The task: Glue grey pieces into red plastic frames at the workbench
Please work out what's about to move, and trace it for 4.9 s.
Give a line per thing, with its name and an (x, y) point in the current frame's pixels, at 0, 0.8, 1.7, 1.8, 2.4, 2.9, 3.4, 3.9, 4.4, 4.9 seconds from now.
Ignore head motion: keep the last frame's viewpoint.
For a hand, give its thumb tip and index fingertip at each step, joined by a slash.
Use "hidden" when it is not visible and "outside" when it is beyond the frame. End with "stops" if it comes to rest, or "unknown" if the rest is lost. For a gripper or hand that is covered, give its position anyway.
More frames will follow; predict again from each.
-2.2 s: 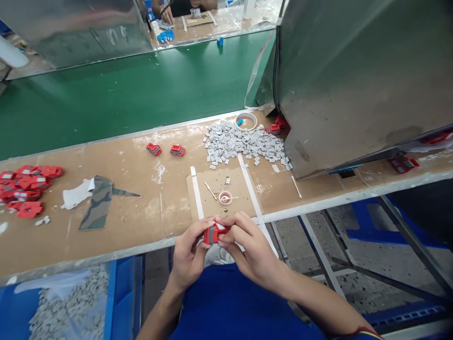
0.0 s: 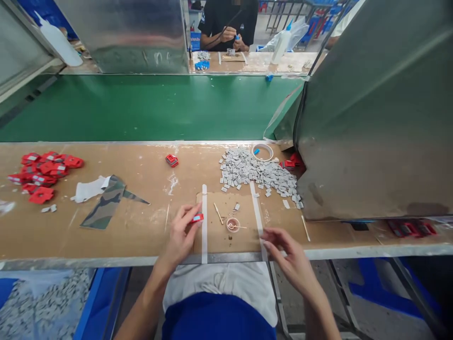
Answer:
red plastic frame: (197, 218) (215, 241) (216, 242) (216, 243) (216, 242) (214, 237) (212, 238) (212, 243) (214, 248) (214, 250)
thin glue applicator stick: (239, 227) (239, 222) (226, 236) (226, 236) (226, 236) (238, 228) stops
small grey plastic piece: hidden hidden hidden hidden hidden hidden (267, 194) (263, 199) (227, 249) (220, 245)
left hand: (201, 220)/(202, 205) (223, 245)/(220, 237) (221, 244)/(219, 238) (221, 244)/(220, 238) (220, 243)/(219, 238) (218, 242)/(217, 234) (216, 242)/(216, 234) (213, 248)/(217, 229) (215, 251)/(220, 235) (216, 253)/(220, 238)
right hand: (268, 241)/(265, 233) (245, 223)/(245, 229) (233, 236)/(234, 243) (233, 236)/(233, 243) (232, 237)/(233, 242) (240, 230)/(239, 224) (269, 195)/(263, 194) (264, 201)/(261, 199) (231, 246)/(229, 252) (222, 243)/(222, 249)

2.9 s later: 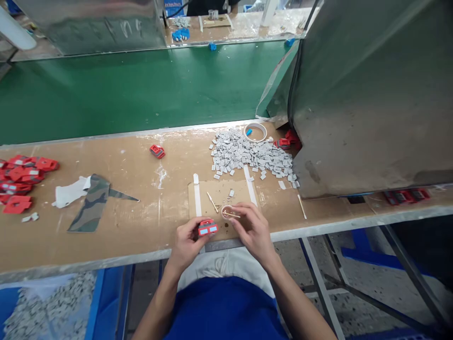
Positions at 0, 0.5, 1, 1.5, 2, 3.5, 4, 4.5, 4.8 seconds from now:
red plastic frame: (207, 229) (206, 229) (206, 235) (209, 238) (210, 240) (210, 245) (213, 246) stops
small grey plastic piece: hidden (261, 177) (257, 183) (221, 239) (214, 235) (216, 241) (219, 242) (219, 243) hidden
left hand: (213, 232)/(211, 224) (210, 232)/(210, 224) (208, 238)/(210, 219) (210, 242)/(214, 225) (212, 243)/(215, 227) (212, 242)/(218, 238) (215, 247)/(220, 237) stops
right hand: (234, 218)/(232, 212) (263, 178)/(257, 178) (258, 185)/(255, 183) (224, 237)/(223, 242) (216, 233)/(216, 239) (219, 244)/(222, 255) (221, 243)/(219, 244) (222, 245)/(222, 254) (221, 246)/(225, 256)

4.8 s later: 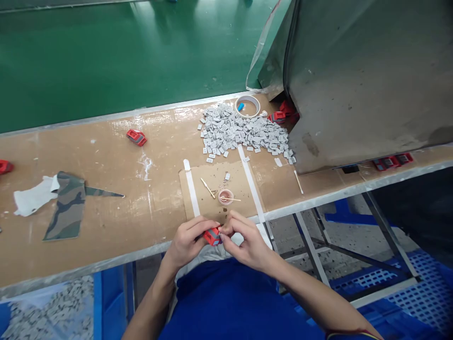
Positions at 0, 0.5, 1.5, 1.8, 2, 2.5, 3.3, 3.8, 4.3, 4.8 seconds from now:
red plastic frame: (213, 236) (216, 238) (221, 233) (223, 229) (223, 230) (224, 234) (227, 231) (225, 226) (226, 224) (217, 230)
left hand: (214, 233)/(221, 227) (217, 236)/(224, 229) (218, 246)/(218, 234) (217, 238)/(218, 236) (218, 238)/(218, 239) (216, 240)/(220, 241) (218, 238)/(223, 238) (216, 234)/(219, 234) (216, 233)/(221, 233) (219, 238)/(215, 221)
right hand: (222, 232)/(227, 242) (220, 234)/(224, 238) (225, 243)/(221, 223) (225, 240)/(219, 220) (225, 238)/(219, 222) (224, 240)/(218, 227) (226, 240)/(223, 225) (224, 236)/(220, 220) (227, 232)/(219, 217) (230, 234)/(224, 219)

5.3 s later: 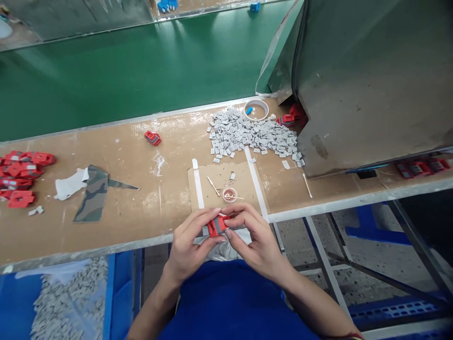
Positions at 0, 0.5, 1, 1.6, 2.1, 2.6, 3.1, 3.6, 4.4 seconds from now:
red plastic frame: (216, 226) (217, 227) (212, 226) (208, 229) (211, 229) (208, 224) (224, 222) stops
left hand: (224, 237)/(222, 211) (223, 237)/(225, 215) (221, 242)/(216, 214) (212, 243)/(212, 217) (212, 240)/(214, 218) (206, 235)/(209, 215) (216, 231)/(217, 228) stops
right hand: (227, 230)/(225, 231) (223, 229)/(226, 236) (222, 229)/(217, 228) (219, 232)/(218, 233) (221, 235)/(222, 242) (219, 236)/(214, 232) (227, 232)/(224, 209) (224, 230)/(222, 209) (222, 231)/(222, 215)

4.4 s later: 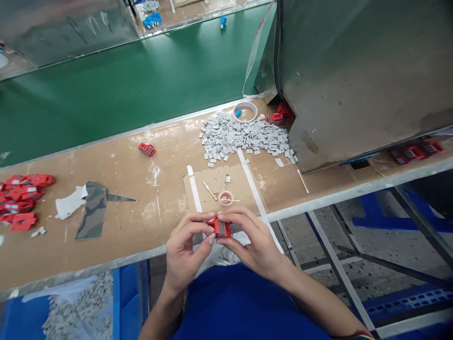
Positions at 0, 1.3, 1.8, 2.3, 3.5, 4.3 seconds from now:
red plastic frame: (221, 228) (223, 233) (396, 172) (390, 161) stops
red plastic frame: (147, 149) (147, 149) (147, 149) (147, 149) (209, 215) (210, 220)
thin glue applicator stick: (233, 200) (233, 200) (233, 200) (233, 200) (228, 195) (217, 212)
left hand: (213, 235)/(215, 234) (227, 245)/(232, 225) unknown
right hand: (219, 237)/(216, 221) (230, 236)/(233, 242) (410, 172)/(396, 179) unknown

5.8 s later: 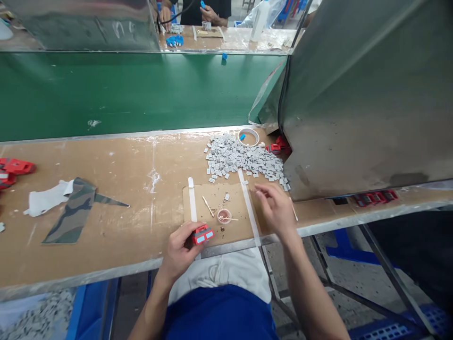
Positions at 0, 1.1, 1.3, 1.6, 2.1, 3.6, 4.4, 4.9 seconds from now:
red plastic frame: (202, 235) (206, 248) (207, 248) (208, 248) (207, 249) (208, 254) (211, 258) (219, 243)
small grey plastic piece: (253, 188) (209, 246) (207, 245) (210, 245) (210, 244) hidden hidden hidden
left hand: (205, 238)/(206, 229) (206, 251)/(209, 235) (207, 250)/(211, 237) (208, 250)/(212, 236) (207, 250)/(213, 238) (211, 252)/(217, 244) (208, 258)/(211, 246) (217, 253)/(219, 250)
right hand: (256, 194)/(250, 189) (212, 242)/(209, 250) (211, 241)/(210, 251) (213, 241)/(212, 250) (213, 241)/(217, 257) (215, 248)/(212, 251) (216, 265)/(213, 245) (222, 255)/(221, 236)

